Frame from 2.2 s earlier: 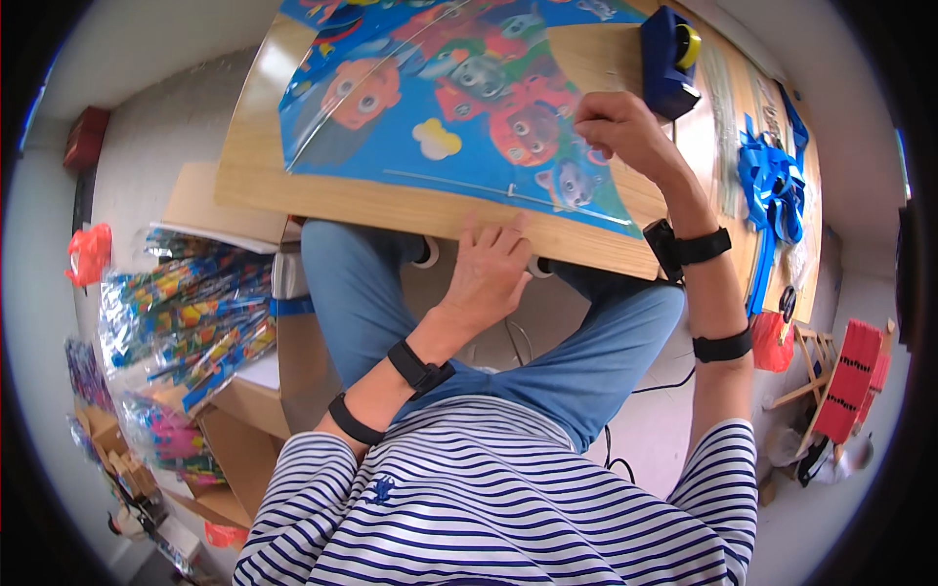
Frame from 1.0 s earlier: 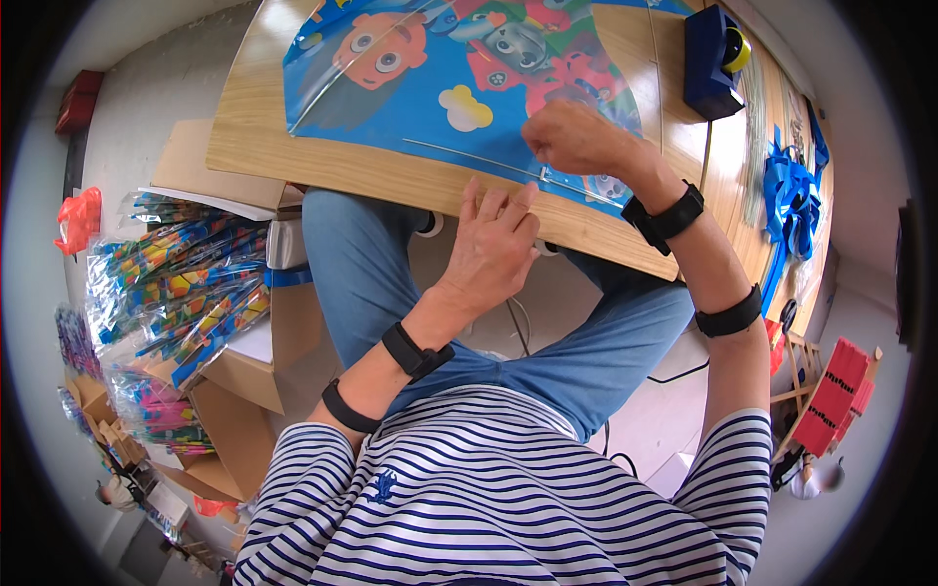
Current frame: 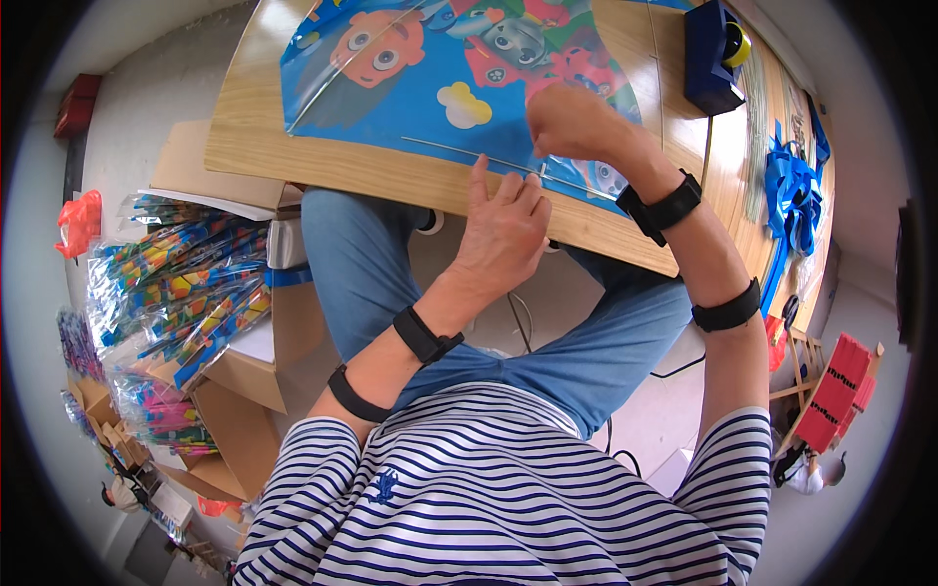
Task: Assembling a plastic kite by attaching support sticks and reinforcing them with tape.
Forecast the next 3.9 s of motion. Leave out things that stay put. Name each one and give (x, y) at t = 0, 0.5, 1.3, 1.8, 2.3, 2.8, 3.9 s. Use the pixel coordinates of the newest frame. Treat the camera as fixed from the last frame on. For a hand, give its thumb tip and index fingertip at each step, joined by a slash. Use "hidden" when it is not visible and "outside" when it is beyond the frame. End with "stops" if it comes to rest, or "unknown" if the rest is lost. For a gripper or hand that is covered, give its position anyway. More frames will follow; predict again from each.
blue cartoon-printed plastic kite: (460, 62) (460, 62) (460, 62) (469, 68) (473, 90) (488, 87) (413, 60)
left hand: (538, 238)/(538, 207) (536, 237)/(539, 198) (533, 237)/(539, 195) (470, 222)/(466, 195) (307, 222)/(270, 176) (247, 145)/(225, 101) outside
right hand: (547, 132)/(550, 122) (544, 172)/(559, 169) (532, 152)/(550, 152) (546, 235)/(555, 204) (555, 244)/(552, 237) (762, 321)/(785, 320) (617, 94)/(619, 95)

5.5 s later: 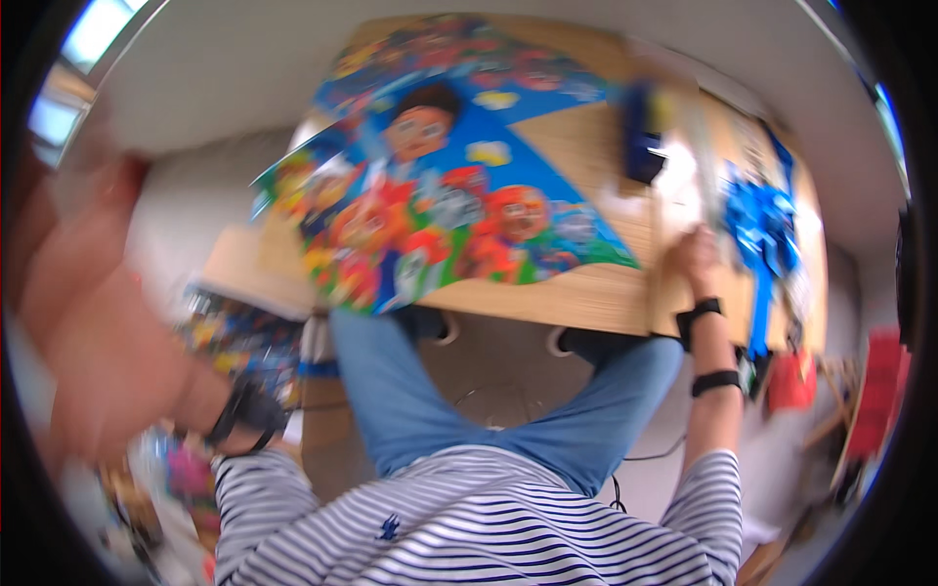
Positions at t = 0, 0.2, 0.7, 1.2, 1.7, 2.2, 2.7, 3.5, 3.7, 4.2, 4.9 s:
blue plastic ribbon strip: hidden hidden (324, 367) (319, 368) (324, 365) (248, 354) (335, 275) (527, 338) (523, 348) (477, 329) (523, 345)
right hand: (694, 230)/(703, 226) (694, 217)/(699, 222) (596, 257)/(617, 275) (541, 265)/(563, 280) (508, 279)/(529, 290) (485, 275)/(501, 284) (346, 300)/(350, 283) (537, 305)/(542, 344) (535, 314)/(545, 352) (535, 318)/(516, 342) (525, 319)/(538, 333)

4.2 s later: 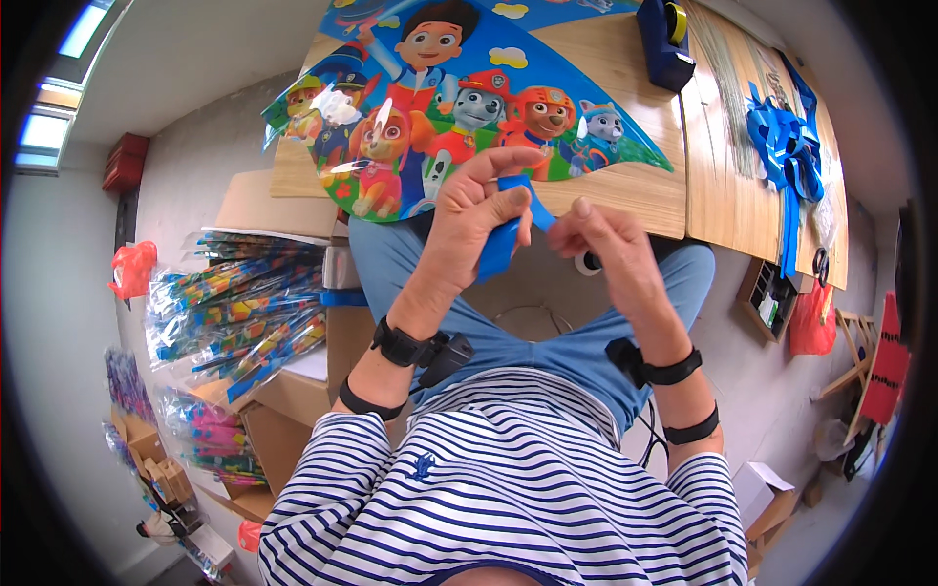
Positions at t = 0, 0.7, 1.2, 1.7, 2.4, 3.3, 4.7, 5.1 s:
blue plastic ribbon strip: (520, 212) (569, 232) (537, 230) (527, 226) (530, 221) (527, 191) (530, 239) (525, 223)
left hand: (536, 195)/(538, 156) (557, 263)/(550, 196) (539, 206)/(522, 161) (518, 189)/(502, 143) (521, 179)/(498, 146) (535, 213)/(520, 147) (525, 183)/(495, 150) (516, 185)/(495, 140)
right hand: (582, 198)/(560, 230) (570, 202)/(585, 218) (535, 257)/(558, 257) (543, 258)/(558, 262) (545, 247)/(548, 260) (532, 202)/(534, 187) (528, 205)/(520, 231) (519, 227)/(534, 238)

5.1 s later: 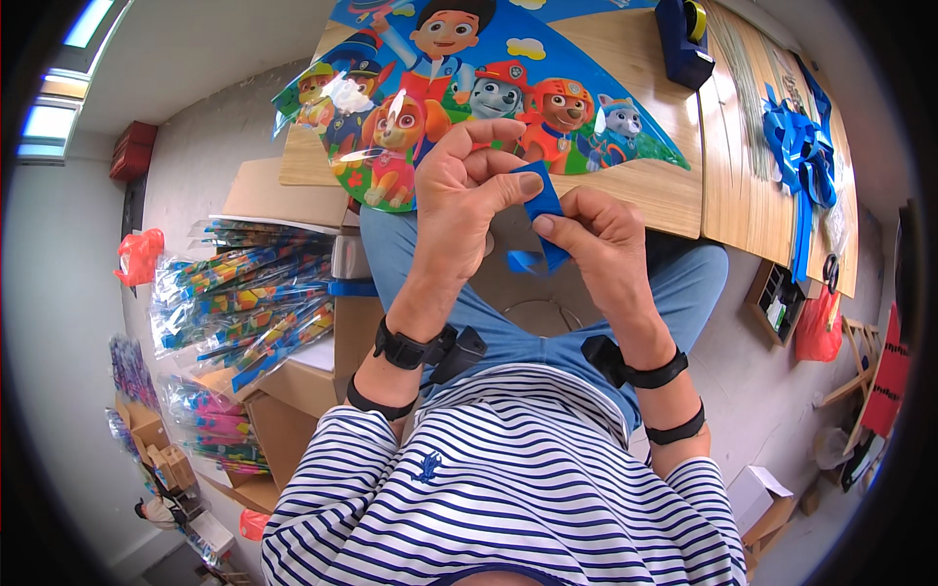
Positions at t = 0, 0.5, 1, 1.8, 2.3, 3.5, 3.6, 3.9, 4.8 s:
blue plastic ribbon strip: (545, 217) (544, 215) (539, 222) (559, 212) (565, 195) (731, 325) (731, 318) (696, 221) (697, 215)
blue plastic ribbon strip: hidden hidden hidden hidden hidden outside (465, 2) outside (432, 32)
left hand: (537, 177)/(516, 131) (535, 182)/(517, 137) (538, 180)/(509, 150) (530, 211)/(527, 191) (534, 192)/(535, 185) outside (463, 11)/(461, 0) outside (482, 90)/(453, 51)
right hand: (538, 221)/(553, 232) (537, 225)/(566, 233) (524, 219)/(533, 215) (608, 170)/(584, 176) (566, 210)/(560, 174) (783, 346)/(785, 337) (781, 332)/(783, 320) (679, 191)/(683, 195) (638, 180)/(645, 170)

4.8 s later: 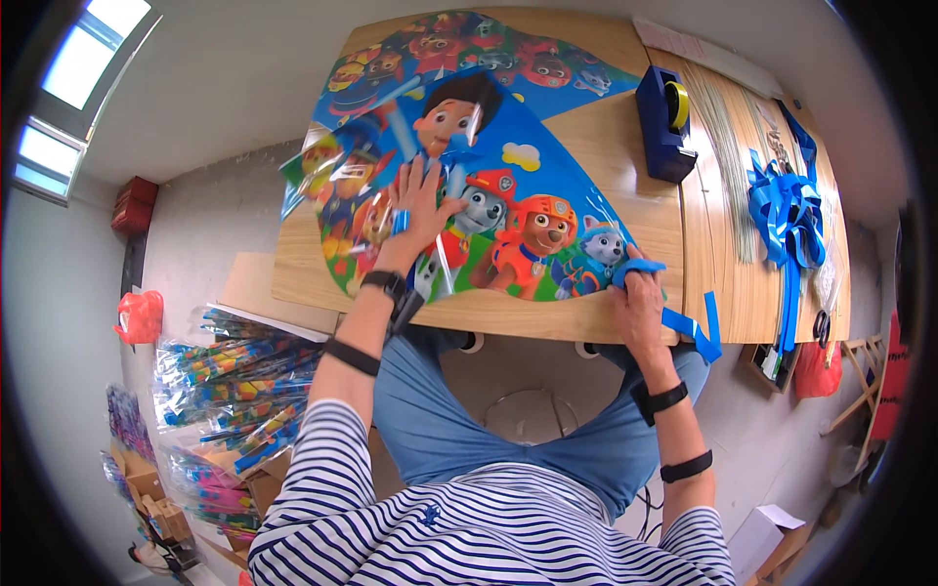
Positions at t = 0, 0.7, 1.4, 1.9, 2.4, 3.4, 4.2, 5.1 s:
blue cartoon-printed plastic kite: (454, 198) (456, 175) stops
blue plastic ribbon strip: (677, 319) (603, 297) (504, 244) (533, 277) (575, 339) (555, 394) (540, 378) (615, 346)
blue plastic ribbon strip: (410, 146) (445, 153) (445, 153) (498, 147) (421, 100) (423, 104) (440, 162) (443, 160)
left hand: (463, 203)/(434, 162) (359, 100)/(407, 86) (414, 146)/(419, 135) (479, 140)/(491, 124) (388, 111)/(404, 91) (400, 114)/(412, 98) (437, 165)/(438, 156) (593, 321)/(593, 299)
right hand: (619, 290)/(625, 279) (536, 269)/(543, 263) (537, 188)/(537, 183) (565, 220)/(573, 218) (578, 347)/(585, 346) (545, 454)/(535, 453) (548, 385)/(557, 388) (605, 351)/(605, 351)

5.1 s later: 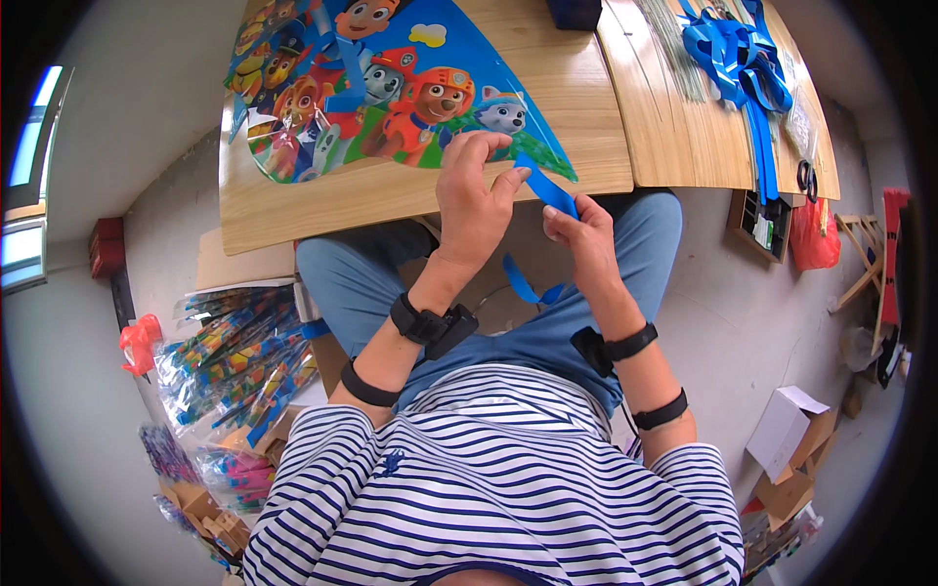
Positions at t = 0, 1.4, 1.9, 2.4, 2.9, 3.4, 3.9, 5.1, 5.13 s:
blue plastic ribbon strip: (554, 199) (535, 213) (541, 234) (540, 228) (537, 230) (532, 193) (532, 191) (529, 180) (529, 180)
left hand: (517, 174)/(508, 148) (495, 221)/(492, 183) (539, 226)/(540, 188) (533, 223)/(531, 186) (532, 220)/(529, 188) (528, 223)/(529, 190) (526, 226)/(529, 193) (530, 234)/(529, 192) (529, 234)/(528, 192)
right hand: (548, 209)/(550, 210) (542, 203)/(540, 208) (545, 208)/(544, 203) (544, 210)/(544, 202) (538, 221)/(532, 216) (534, 162)/(543, 160) (523, 164)/(543, 163) stops

